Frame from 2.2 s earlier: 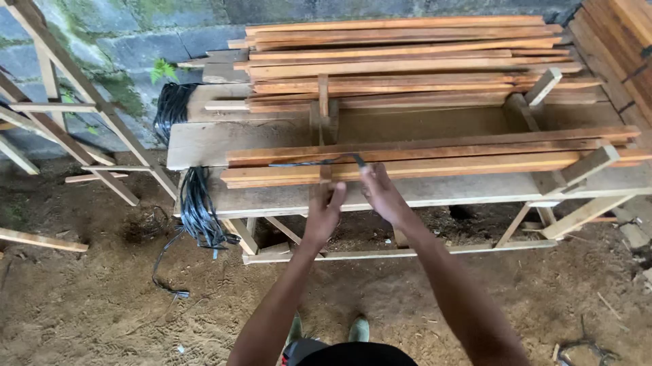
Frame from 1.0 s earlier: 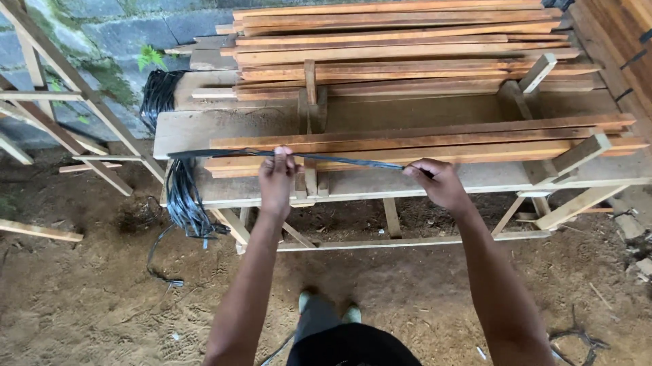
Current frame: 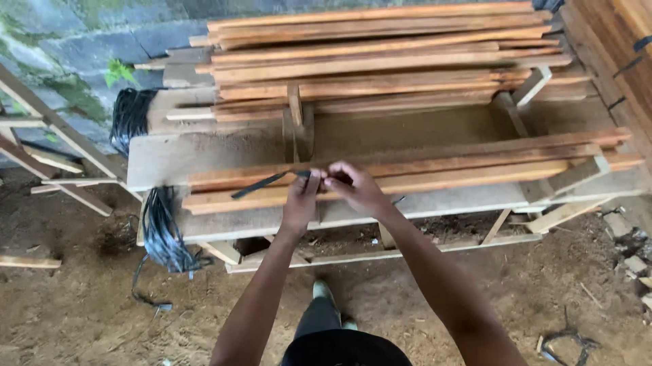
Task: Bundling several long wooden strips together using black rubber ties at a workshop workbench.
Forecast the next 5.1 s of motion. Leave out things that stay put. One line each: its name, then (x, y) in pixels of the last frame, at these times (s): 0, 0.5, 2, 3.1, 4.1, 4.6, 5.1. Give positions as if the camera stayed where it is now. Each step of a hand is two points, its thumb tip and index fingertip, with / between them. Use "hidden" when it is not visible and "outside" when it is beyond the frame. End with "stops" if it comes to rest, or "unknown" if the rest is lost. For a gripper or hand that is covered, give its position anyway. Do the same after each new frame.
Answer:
black rubber tie strip: (318, 176) (327, 153) (393, 182) (325, 208) (322, 199) (326, 179) (321, 170)
left hand: (315, 171)/(326, 178) (311, 149)/(321, 158) (326, 223)/(328, 213) (323, 216)/(329, 232) (325, 246)/(319, 253) (318, 199)/(326, 204) (311, 151)/(317, 142)
right hand: (329, 183)/(329, 173) (341, 154)/(341, 151) (360, 142)/(353, 140) (335, 165)/(338, 174) (329, 194)/(322, 190) (336, 197)/(325, 197) (335, 152)/(339, 163)

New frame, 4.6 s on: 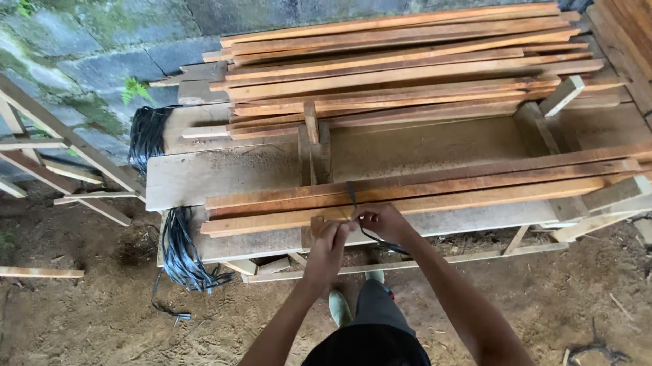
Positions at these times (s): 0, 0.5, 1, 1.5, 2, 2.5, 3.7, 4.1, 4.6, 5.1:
black rubber tie strip: (354, 203) (347, 192) (343, 191) (340, 183) (344, 176) (341, 186) (344, 170) (338, 173) (343, 170) (346, 171)
left hand: (348, 226)/(356, 231) (338, 174)/(343, 165) (339, 176)/(331, 173) (338, 167)/(339, 166) (347, 162)/(344, 163) (348, 163)/(345, 164) (345, 167)/(335, 175) (341, 146)/(339, 172) (319, 153)/(330, 162) (339, 164)/(338, 171)
right hand: (363, 220)/(352, 219) (360, 172)/(364, 183) (360, 170)/(368, 185) (375, 171)/(370, 164) (355, 165)/(350, 157) (354, 166)/(350, 170) (354, 170)/(354, 169) (353, 166)/(354, 168) (356, 143)/(352, 156) (346, 151)/(347, 156)

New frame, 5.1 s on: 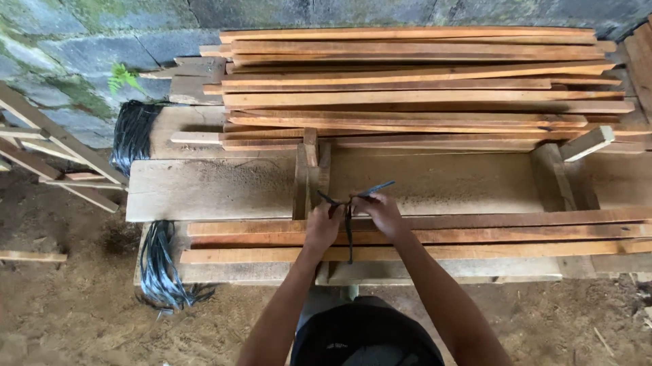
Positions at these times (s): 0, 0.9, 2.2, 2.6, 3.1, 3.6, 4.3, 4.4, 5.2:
black rubber tie strip: (348, 216) (349, 219) (353, 222) (347, 223) (349, 223) (348, 223) (352, 231) (353, 229) (345, 225)
left hand: (342, 207)/(340, 212) (339, 209)/(339, 215) (351, 218)/(342, 220) (343, 216)/(337, 214) (340, 204)/(338, 206) (348, 240)/(353, 245) (353, 246)/(356, 245) (351, 248)/(356, 247) (332, 216)/(341, 224)
right hand: (351, 198)/(351, 200) (354, 203)/(356, 204) (355, 198)/(354, 200) (346, 211)/(349, 205) (347, 209)/(354, 210) (344, 208)/(353, 207) (346, 202)/(358, 203) (347, 202)/(357, 205) (351, 182)/(349, 192)

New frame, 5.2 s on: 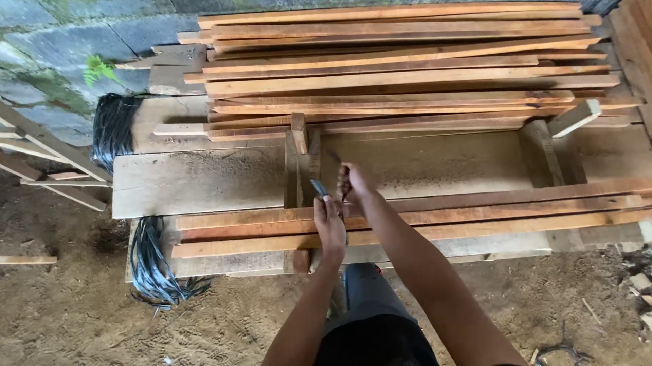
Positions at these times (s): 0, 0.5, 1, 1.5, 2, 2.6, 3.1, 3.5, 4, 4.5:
black rubber tie strip: (339, 203) (338, 202) (339, 207) (338, 208) (336, 213) (336, 222) (328, 213) (332, 213) (339, 226) (333, 217)
left hand: (325, 194)/(335, 202) (334, 206)/(342, 209) (336, 216)/(341, 206) (335, 210)/(343, 213) (330, 216)/(338, 222) (334, 220)/(340, 219) (326, 211)/(332, 221) (329, 218)/(338, 220) (328, 223)/(333, 222) (321, 207)/(328, 216)
right hand: (342, 161)/(341, 170) (336, 158)/(350, 159) (329, 162)/(330, 173) (327, 166)/(332, 177) (332, 167)/(329, 174) (325, 167)/(328, 176) (331, 167)/(329, 179) stops

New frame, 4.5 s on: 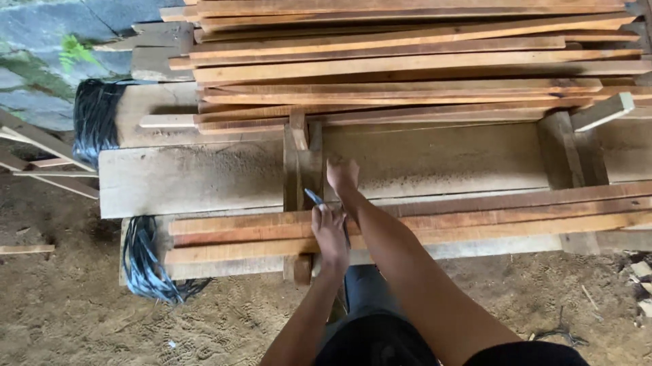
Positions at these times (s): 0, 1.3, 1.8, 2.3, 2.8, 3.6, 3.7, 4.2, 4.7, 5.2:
left hand: (321, 203)/(329, 212) (329, 213)/(337, 213) (332, 214)/(341, 218) (339, 213)/(346, 211) (337, 218)/(343, 213) (338, 220)/(342, 206) (338, 220)/(342, 205) (338, 221)/(336, 211) (325, 215)/(331, 217) (324, 182)/(328, 183)
right hand: (334, 158)/(332, 171) (329, 165)/(327, 158) (346, 156)/(343, 167) (347, 153)/(345, 168) (328, 156)/(331, 169) (327, 162)/(328, 174) (326, 163)/(327, 175) (325, 157)/(328, 172) (343, 153)/(340, 167) (350, 201)/(355, 213)

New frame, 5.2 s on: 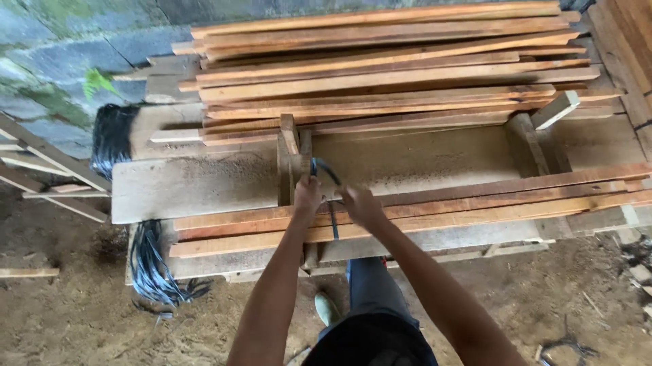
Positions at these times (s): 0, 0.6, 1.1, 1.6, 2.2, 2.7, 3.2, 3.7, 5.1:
black rubber tie strip: (332, 206) (323, 199) (320, 200) (330, 204) stops
left hand: (315, 180)/(319, 183) (310, 178)/(312, 182) (318, 206)/(318, 197) (322, 193)/(320, 190) (334, 193)/(332, 190) (333, 196)/(329, 188) (334, 192)/(331, 189) (324, 193)/(316, 184) (325, 199)/(320, 191)
right hand: (336, 187)/(342, 202) (329, 212)/(324, 207) (331, 215)/(327, 203) (343, 204)/(334, 206) (350, 171)/(349, 194) (309, 167)/(310, 178) (328, 197)/(329, 186) (331, 200)/(325, 190) (325, 197)/(342, 203)

